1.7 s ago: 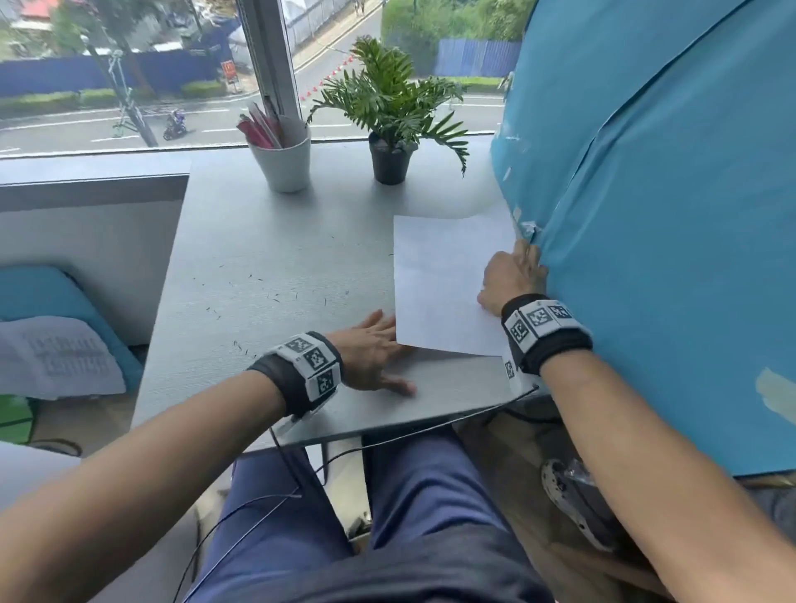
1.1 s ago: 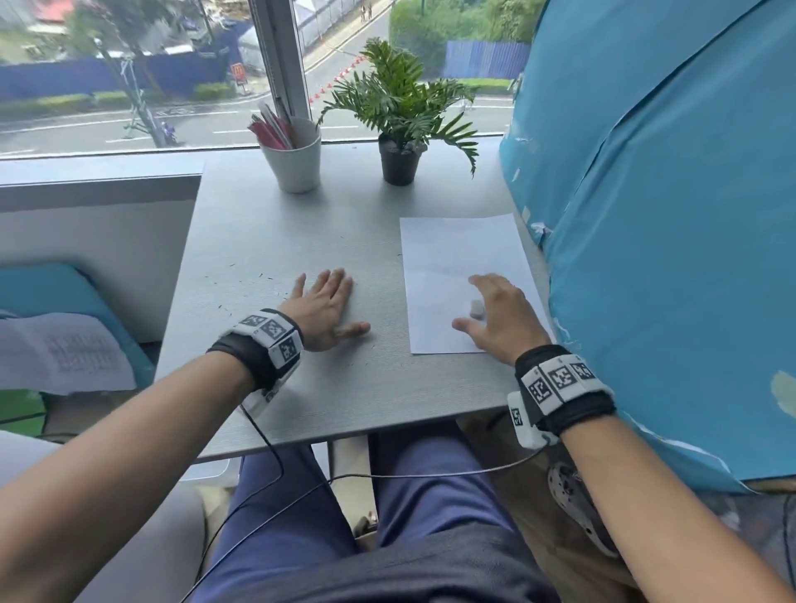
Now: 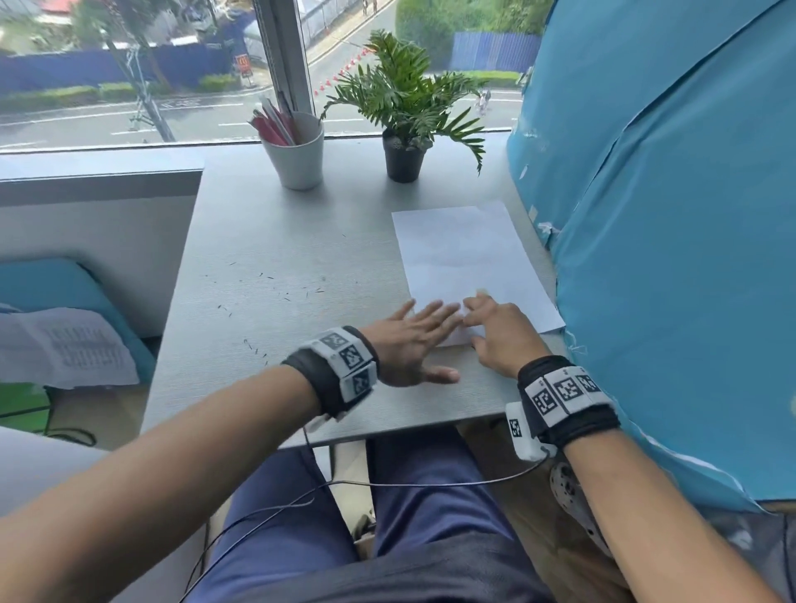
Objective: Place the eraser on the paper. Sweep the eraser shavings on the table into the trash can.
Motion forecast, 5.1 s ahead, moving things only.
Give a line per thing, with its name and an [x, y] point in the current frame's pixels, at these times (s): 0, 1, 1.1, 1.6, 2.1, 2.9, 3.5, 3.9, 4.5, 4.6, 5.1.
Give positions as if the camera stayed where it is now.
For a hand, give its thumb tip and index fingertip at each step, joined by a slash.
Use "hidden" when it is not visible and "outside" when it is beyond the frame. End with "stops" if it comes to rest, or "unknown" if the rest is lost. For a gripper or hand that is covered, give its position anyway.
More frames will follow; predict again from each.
white sheet of paper: [470, 271] [476, 277] [476, 277] [443, 303] [446, 302] [446, 291] [471, 270] stops
small white eraser: hidden hidden hidden [464, 317] [464, 317] [463, 307] [475, 288] stops
dark eraser shavings: [267, 301] [267, 301] [267, 301] [267, 301] [267, 301] [267, 301] [267, 301] [250, 282] [262, 305] stops
left hand: [457, 376]/[458, 313] [378, 278]/[357, 243] [362, 270]/[322, 239] [472, 283]/[487, 258] [428, 251]/[400, 213] [368, 269]/[348, 234] [392, 371]/[411, 328] [370, 345]/[360, 286] [426, 425]/[428, 352] [414, 409]/[402, 338] [462, 403]/[457, 340]
right hand: [472, 333]/[455, 318] [470, 341]/[455, 320] [469, 342]/[454, 321] [477, 356]/[474, 343] [477, 363]/[471, 345] [475, 346]/[474, 310] [471, 350]/[488, 316] [508, 361]/[504, 335] [525, 365]/[510, 320] [524, 358]/[511, 321] [522, 345]/[511, 321]

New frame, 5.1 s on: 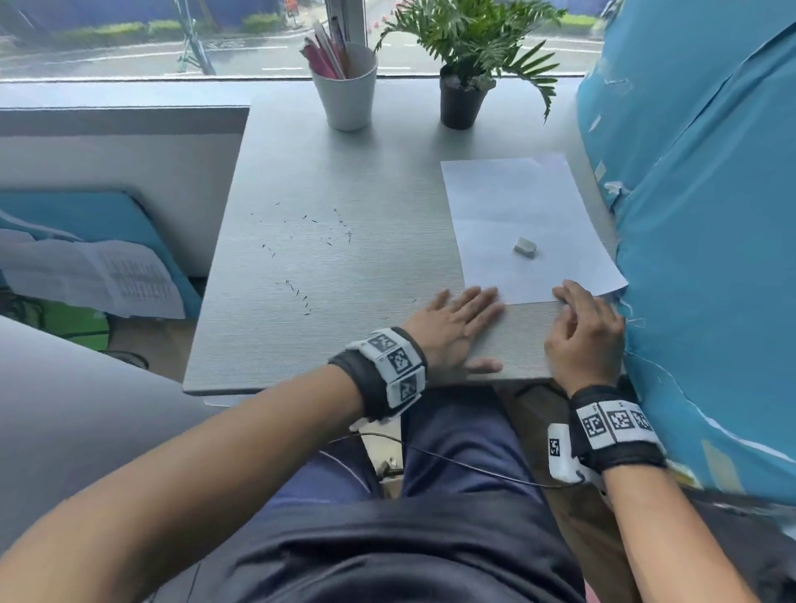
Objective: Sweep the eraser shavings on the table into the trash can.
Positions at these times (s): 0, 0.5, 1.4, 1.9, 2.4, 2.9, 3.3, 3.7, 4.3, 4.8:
dark eraser shavings: [305, 246] [305, 246] [292, 223] [295, 223] [297, 223] [299, 224] [301, 236] [290, 222] [296, 243] [293, 235]
left hand: [501, 364]/[501, 300] [454, 416]/[481, 352] [434, 256]/[390, 203] [388, 246]/[338, 200] [376, 252]/[353, 210] [414, 297]/[412, 244] [452, 364]/[472, 309] [381, 328]/[392, 263] [378, 417]/[415, 349] [392, 358]/[410, 294]
right hand: [571, 313]/[563, 286] [568, 312]/[564, 286] [566, 310]/[564, 285] [564, 310]/[564, 285] [562, 311]/[564, 286] [560, 310]/[564, 286] [560, 310]/[565, 284] [568, 310]/[571, 285] [556, 331]/[559, 305] [558, 330]/[560, 305]

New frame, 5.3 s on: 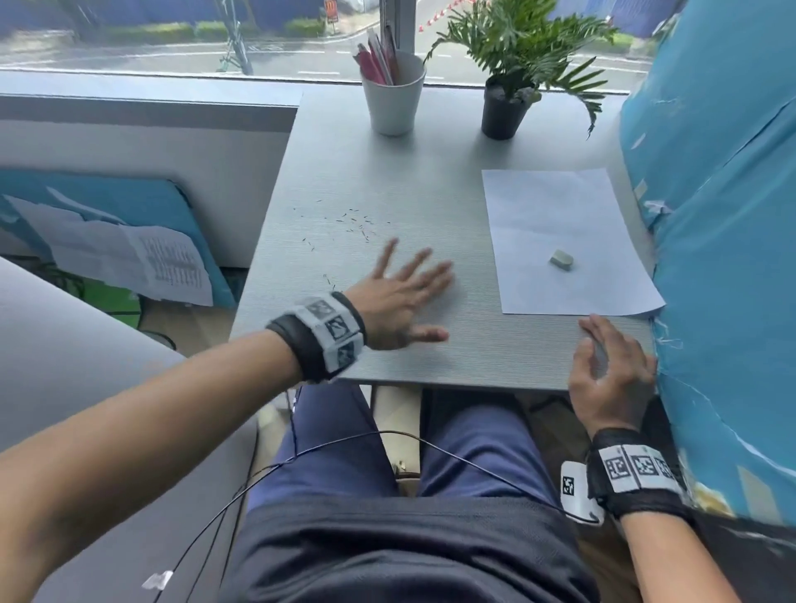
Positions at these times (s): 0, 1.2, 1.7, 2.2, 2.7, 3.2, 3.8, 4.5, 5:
dark eraser shavings: [345, 230] [345, 218] [328, 213] [318, 213] [314, 206] [322, 208] stops
left hand: [450, 332]/[452, 271] [464, 311]/[465, 260] [335, 370]/[376, 309] [314, 327]/[355, 272] [349, 324]/[383, 271] [378, 335]/[410, 281] [468, 231]/[450, 197] [416, 194]/[394, 153] [393, 215]/[390, 177]
right hand: [589, 342]/[593, 318] [551, 326]/[567, 309] [552, 326]/[568, 308] [553, 323]/[568, 305] stops

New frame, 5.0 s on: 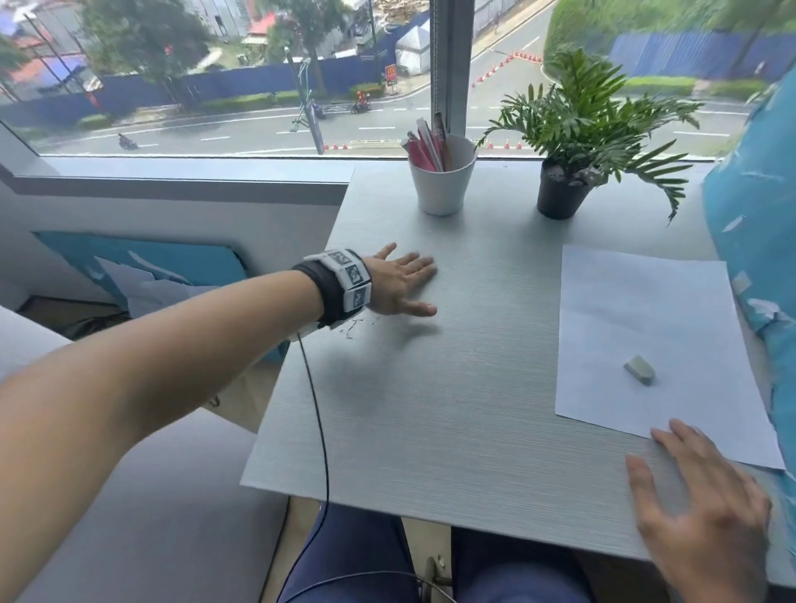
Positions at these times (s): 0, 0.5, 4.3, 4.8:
left hand: [436, 308]/[435, 263] [446, 335]/[444, 281] unknown

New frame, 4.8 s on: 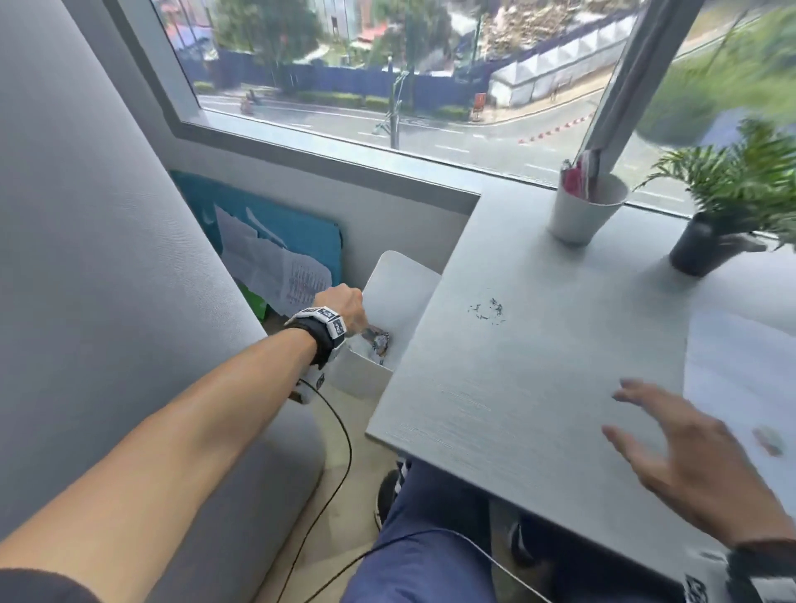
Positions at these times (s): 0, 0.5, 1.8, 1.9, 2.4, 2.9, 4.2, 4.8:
dark eraser shavings: [488, 310] [488, 310] [434, 311] [439, 313] hidden hidden hidden hidden
white plastic trash can: hidden [392, 329] [384, 330] [384, 332] [377, 341] [378, 341] [385, 304] [408, 269]

